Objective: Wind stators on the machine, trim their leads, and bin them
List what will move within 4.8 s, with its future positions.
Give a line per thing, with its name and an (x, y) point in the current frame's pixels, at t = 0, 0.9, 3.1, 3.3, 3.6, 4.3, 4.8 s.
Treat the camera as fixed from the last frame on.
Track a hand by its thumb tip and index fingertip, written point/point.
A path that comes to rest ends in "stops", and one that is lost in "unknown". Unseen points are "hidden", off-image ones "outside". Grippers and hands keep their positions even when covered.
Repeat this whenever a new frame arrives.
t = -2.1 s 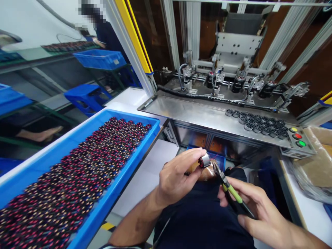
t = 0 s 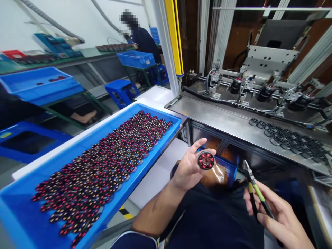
wound stator with red coils: (206, 160) (99, 206) hidden hidden hidden hidden hidden
left hand: (199, 167)/(205, 140) (103, 209)/(110, 195) unknown

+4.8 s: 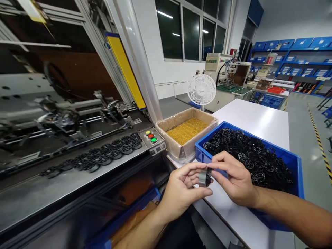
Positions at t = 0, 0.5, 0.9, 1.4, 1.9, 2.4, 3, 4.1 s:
silver stator core: (202, 178) (199, 180) (193, 181) (188, 172) (188, 187) (186, 181) (194, 180) (192, 185)
black plastic end cap: (209, 177) (205, 181) (198, 181) (191, 174) (184, 190) (180, 182) hidden hidden
black plastic end cap: hidden hidden hidden hidden hidden (201, 174) (198, 180) (198, 188)
left hand: (214, 197)/(206, 170) (210, 194)/(202, 171) (204, 200)/(198, 173) (189, 176)/(192, 166) (193, 194)/(193, 182) (195, 191)/(193, 169) (204, 192)/(200, 169) (201, 199)/(198, 176)
right hand: (213, 172)/(206, 168) (210, 176)/(201, 172) (204, 186)/(197, 173) (223, 141)/(222, 137) (222, 153)/(219, 152) (210, 174)/(206, 171) (203, 184)/(199, 178) (199, 199)/(197, 182)

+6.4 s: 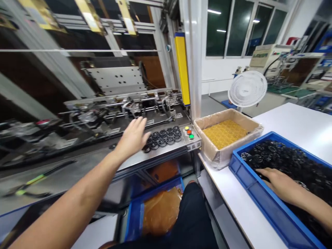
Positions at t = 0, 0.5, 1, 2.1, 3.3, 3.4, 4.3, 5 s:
silver stator core: hidden hidden hidden (252, 201) (249, 197) (250, 198) (240, 196) (228, 180)
black plastic end cap: hidden hidden hidden (264, 207) (257, 201) (257, 202) hidden (223, 180)
right hand: (263, 178)/(257, 172) (266, 182)/(264, 182) (271, 183)/(265, 183) (272, 204)/(266, 198) (259, 213)/(258, 197) (259, 214)/(258, 198) (246, 190)/(246, 173) (268, 168)/(267, 163)

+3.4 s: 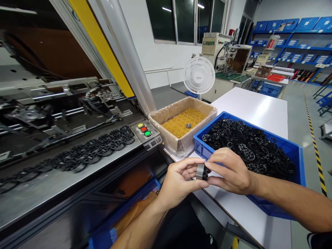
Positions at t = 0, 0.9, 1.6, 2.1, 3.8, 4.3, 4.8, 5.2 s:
silver stator core: (200, 172) (199, 173) (184, 164) (186, 168) (45, 176) hidden hidden hidden
black plastic end cap: (205, 172) hidden (180, 166) hidden hidden hidden hidden hidden
left hand: (210, 188)/(205, 163) (200, 176)/(201, 165) (192, 172)/(190, 155) (196, 181)/(191, 158) (43, 181)/(49, 173) (125, 136)/(122, 128) (186, 128)/(189, 125) (190, 126)/(191, 121)
right hand: (208, 181)/(205, 169) (204, 166)/(203, 152) (223, 141)/(222, 138) (216, 144)/(213, 141) (214, 154)/(211, 147) (219, 173)/(212, 182) (219, 155)/(217, 160) (221, 147)/(216, 147)

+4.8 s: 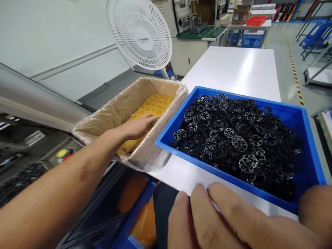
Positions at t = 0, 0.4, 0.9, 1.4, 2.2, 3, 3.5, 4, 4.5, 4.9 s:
silver stator core: (154, 122) (142, 117) outside outside outside (158, 236) outside outside outside outside
black plastic end cap: hidden hidden hidden hidden outside (166, 233) outside outside outside outside
left hand: (152, 126)/(157, 119) (149, 125)/(151, 117) outside outside outside outside/(164, 200) outside/(123, 219) outside/(158, 226) outside/(146, 245) outside/(155, 237)
right hand: (179, 205)/(181, 208) (205, 139)/(199, 139) (201, 140)/(197, 140) unknown

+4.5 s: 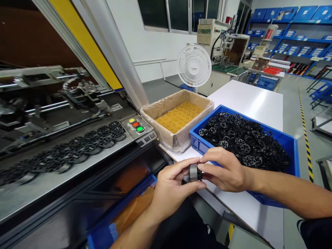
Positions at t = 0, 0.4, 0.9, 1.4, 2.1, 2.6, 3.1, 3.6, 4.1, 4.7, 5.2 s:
silver stator core: (193, 173) (193, 173) (195, 177) (198, 178) (8, 190) hidden hidden hidden hidden hidden hidden
silver stator core: hidden hidden hidden hidden hidden hidden hidden hidden (188, 151) (200, 171) (196, 170)
black plastic end cap: (200, 172) (200, 173) (201, 177) (203, 180) (7, 186) hidden hidden hidden hidden hidden hidden
black plastic end cap: hidden hidden hidden hidden hidden hidden hidden hidden (207, 154) (207, 172) (203, 170)
left hand: (206, 186)/(201, 160) (208, 186)/(202, 161) (210, 193)/(205, 165) (201, 188)/(204, 162) (11, 194)/(16, 187) unknown
right hand: (207, 177)/(198, 170) (206, 180)/(199, 169) (206, 184)/(199, 174) (203, 180)/(197, 160) (213, 151)/(209, 144) (221, 150)/(216, 150) (224, 151)/(221, 151) (222, 150)/(220, 151) (212, 151)/(210, 151) (210, 170)/(204, 165) (206, 178)/(200, 163)

